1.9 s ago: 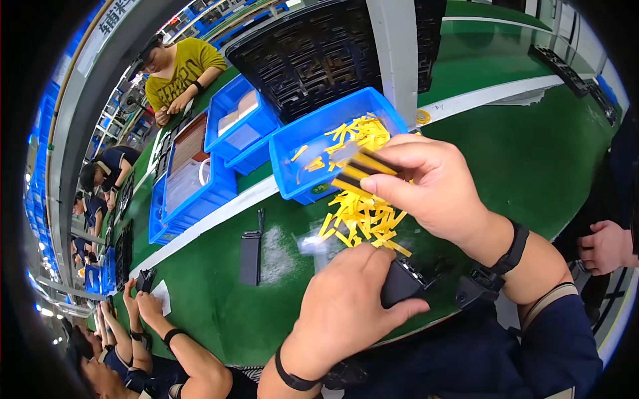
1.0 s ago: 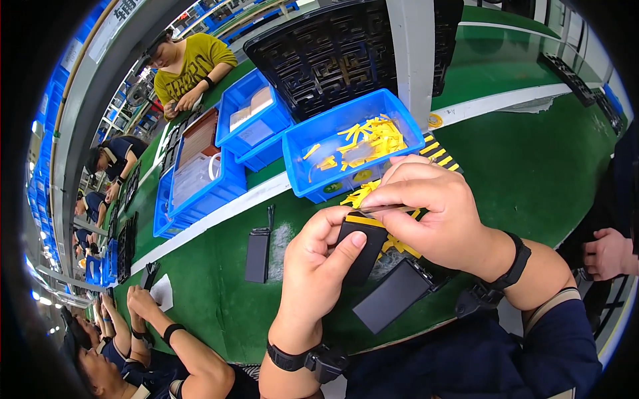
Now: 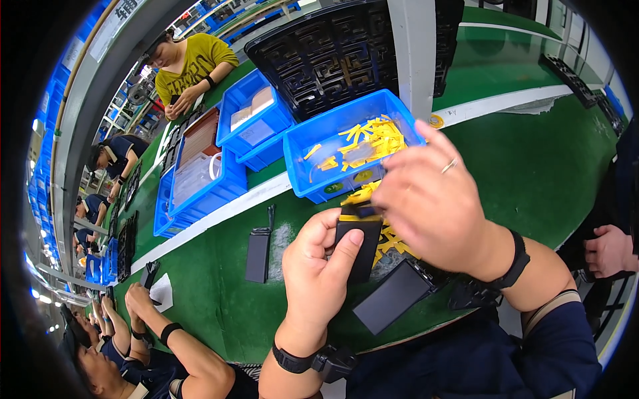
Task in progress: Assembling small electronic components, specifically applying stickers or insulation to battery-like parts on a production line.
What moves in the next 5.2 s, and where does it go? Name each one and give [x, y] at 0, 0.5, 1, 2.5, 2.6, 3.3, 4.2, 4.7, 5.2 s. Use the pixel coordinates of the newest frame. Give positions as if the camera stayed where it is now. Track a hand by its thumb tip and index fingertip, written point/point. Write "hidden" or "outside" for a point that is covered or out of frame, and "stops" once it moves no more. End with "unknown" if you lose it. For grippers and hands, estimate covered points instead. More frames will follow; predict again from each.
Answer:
black battery with cable: [357, 248] [349, 243] [344, 248] [348, 249] [348, 250] [256, 261] [257, 255] stops
black battery with cable: [391, 297] [391, 297] [391, 297] [391, 297] [391, 297] [391, 297] [391, 297] [367, 253] [363, 255]
short yellow-black sticker sheet: [367, 210] [369, 236] [377, 211] [388, 156] [387, 156] [372, 185] [377, 180] [378, 216] [376, 218]
left hand: [359, 231]/[351, 210] [354, 235]/[341, 205] [340, 231]/[338, 209] [335, 224]/[343, 213] [336, 224]/[344, 213] [257, 225]/[259, 218] [399, 285]/[383, 250] [369, 242]/[362, 219] [368, 238]/[361, 217]
right hand: [396, 206]/[389, 203] [380, 231]/[381, 227] [387, 208]/[381, 206] [381, 180]/[372, 175] [382, 180]/[373, 177] [380, 194]/[360, 157] [377, 185]/[374, 176] [375, 220]/[374, 207] [375, 222]/[376, 214]

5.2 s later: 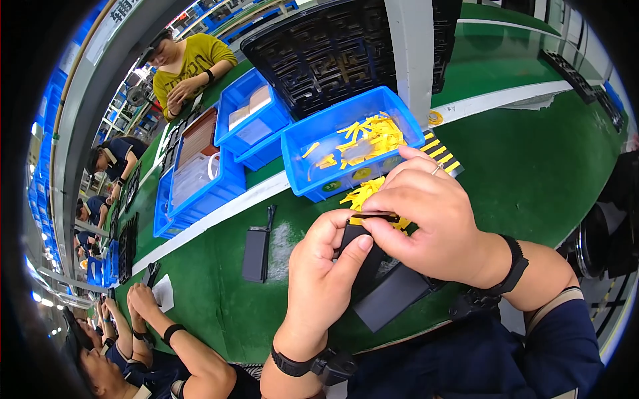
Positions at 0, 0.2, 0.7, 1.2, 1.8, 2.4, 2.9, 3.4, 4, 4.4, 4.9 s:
black battery with cable: [362, 253] [360, 251] [350, 246] [347, 239] [348, 246] [350, 252] [348, 250] [302, 231] [256, 253] stops
black battery with cable: [392, 296] [392, 296] [392, 296] [392, 296] [392, 296] [392, 296] [392, 296] [392, 296] [392, 296] [404, 280] [362, 254]
short yellow-black sticker sheet: [375, 215] [374, 214] [364, 229] [356, 236] [368, 209] [390, 145] [379, 160] [383, 156] [357, 213] [372, 184] [370, 219]
left hand: [368, 236]/[361, 214] [359, 234]/[353, 213] [350, 230]/[346, 210] [355, 236]/[345, 206] [352, 232]/[340, 209] [331, 225]/[344, 217] [332, 221]/[344, 217] [283, 207]/[292, 202] [345, 228]/[337, 203] [406, 280]/[388, 247] [370, 240]/[361, 221]
right hand: [375, 220]/[376, 211] [377, 217]/[378, 210] [384, 227]/[379, 227] [375, 236]/[372, 232] [382, 214]/[383, 207] [386, 178]/[370, 150] [384, 178]/[375, 175] [390, 174]/[378, 169] [370, 215]/[355, 197] [384, 182]/[377, 176] [376, 210]/[372, 205]

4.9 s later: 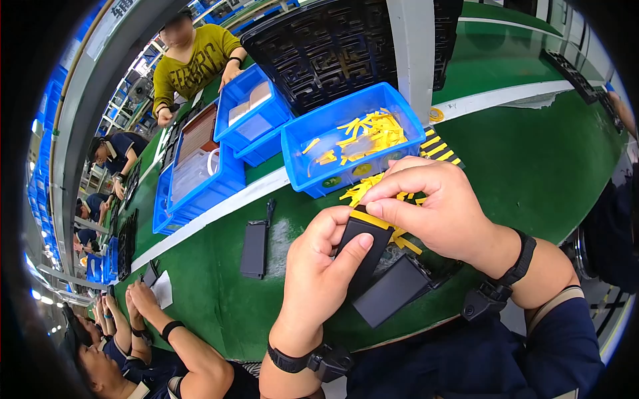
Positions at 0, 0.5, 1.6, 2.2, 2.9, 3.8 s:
black battery with cable: [361, 249] [362, 250] [349, 241] [348, 238] [334, 239] [347, 244]
short yellow-black sticker sheet: [369, 214] [365, 213] [347, 216] [351, 204] hidden hidden
left hand: [369, 235]/[360, 217] [369, 236]/[360, 214] [349, 231]/[340, 201] [340, 223]/[337, 199] [330, 215]/[331, 204] [333, 215]/[344, 207]
right hand: [376, 205]/[371, 200] [377, 211]/[380, 205] [376, 224]/[377, 222] [383, 201]/[383, 199] [390, 183]/[386, 177] [380, 173]/[369, 170]

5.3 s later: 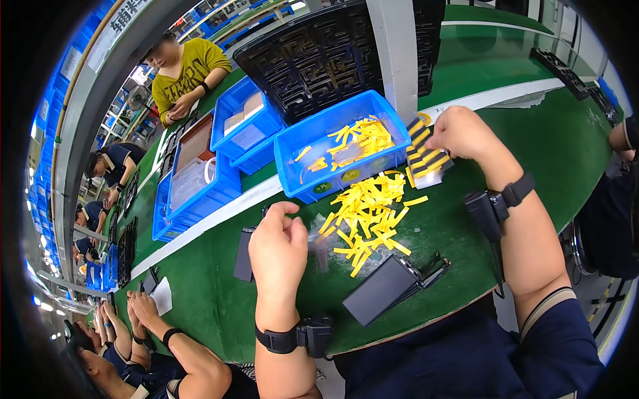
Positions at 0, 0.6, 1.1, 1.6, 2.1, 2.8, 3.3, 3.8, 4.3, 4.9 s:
black battery with cable: [380, 290] [380, 290] [384, 274] [351, 253] [351, 253] [339, 244] [332, 236] [336, 244] [343, 241] [334, 248]
yellow-black striped sticker sheet: [426, 152] [375, 185] [389, 175] [382, 196] [379, 212] [368, 230] [368, 255] [379, 208] [381, 220] [365, 150]
left hand: [299, 223]/[295, 212] [331, 226]/[327, 214] [399, 279]/[378, 247] [354, 234]/[350, 214] [355, 236]/[349, 214] [344, 233]/[342, 215] [333, 234]/[327, 212] [333, 229]/[329, 206] [348, 231]/[333, 212] [317, 222]/[331, 217]
right hand: [427, 142]/[441, 143] [354, 187]/[351, 175] [361, 195]/[361, 174] [360, 213]/[356, 194] [364, 216]/[363, 205] [382, 208]/[376, 202] [365, 229]/[365, 225] [374, 207]/[369, 203] [373, 220]/[373, 214] [382, 183]/[373, 104]

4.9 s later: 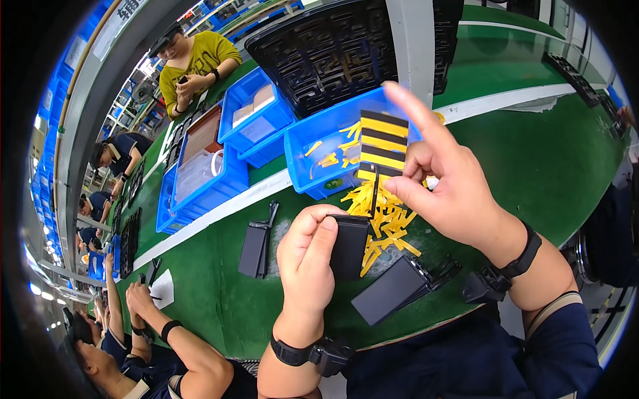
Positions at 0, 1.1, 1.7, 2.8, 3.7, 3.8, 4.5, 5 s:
black battery with cable: [346, 246] [348, 248] hidden [253, 250] stops
black battery with cable: [388, 291] [388, 291] [388, 291] [371, 254] [365, 251] [365, 251] [352, 239] [354, 239]
yellow-black striped sticker sheet: [382, 147] [384, 152] [370, 175] [382, 196] [391, 200] [391, 198] [377, 233] [390, 229]
left hand: [329, 219]/[343, 214] [334, 218]/[348, 214] [251, 212]/[237, 201] [384, 249]/[372, 228] [371, 237]/[364, 214] [371, 236]/[365, 214] [354, 229]/[351, 206] [353, 233]/[344, 200]
right hand: [398, 181]/[392, 99] [386, 177]/[378, 180] [384, 197]/[367, 142] [384, 201]/[375, 182] [379, 215]/[378, 198] [380, 215]/[378, 195] [383, 222]/[388, 221] [387, 211]/[387, 209]

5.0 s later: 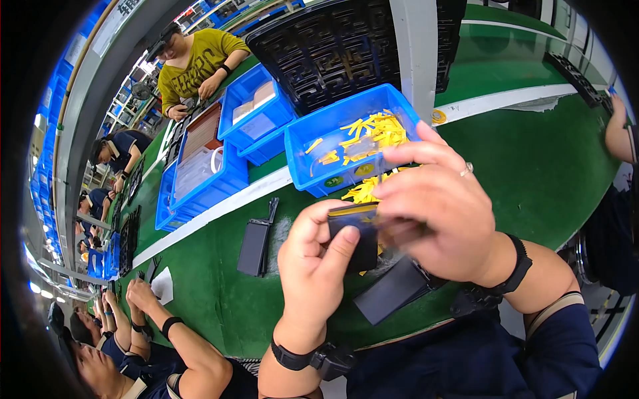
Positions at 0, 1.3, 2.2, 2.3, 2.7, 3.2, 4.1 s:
black battery with cable: [354, 237] [350, 245] [347, 241] [308, 230] [247, 249] stops
black battery with cable: [391, 291] [391, 291] [391, 291] [391, 291] [391, 291] [391, 291] [364, 250]
yellow-black striped sticker sheet: [391, 227] [401, 133] [393, 151] [394, 149] [362, 194] [381, 175] [387, 210]
left hand: [353, 231]/[344, 198] [336, 221]/[343, 213] [329, 214]/[336, 206] [291, 207]/[300, 202] [315, 216]/[306, 193] [332, 235]/[324, 222] [365, 232]/[357, 211]
right hand: [388, 210]/[389, 208] [398, 176]/[382, 147] [393, 174]/[379, 178] [396, 172]/[379, 166] [381, 210]/[364, 144] [381, 186]/[377, 164] [382, 212]/[377, 205]

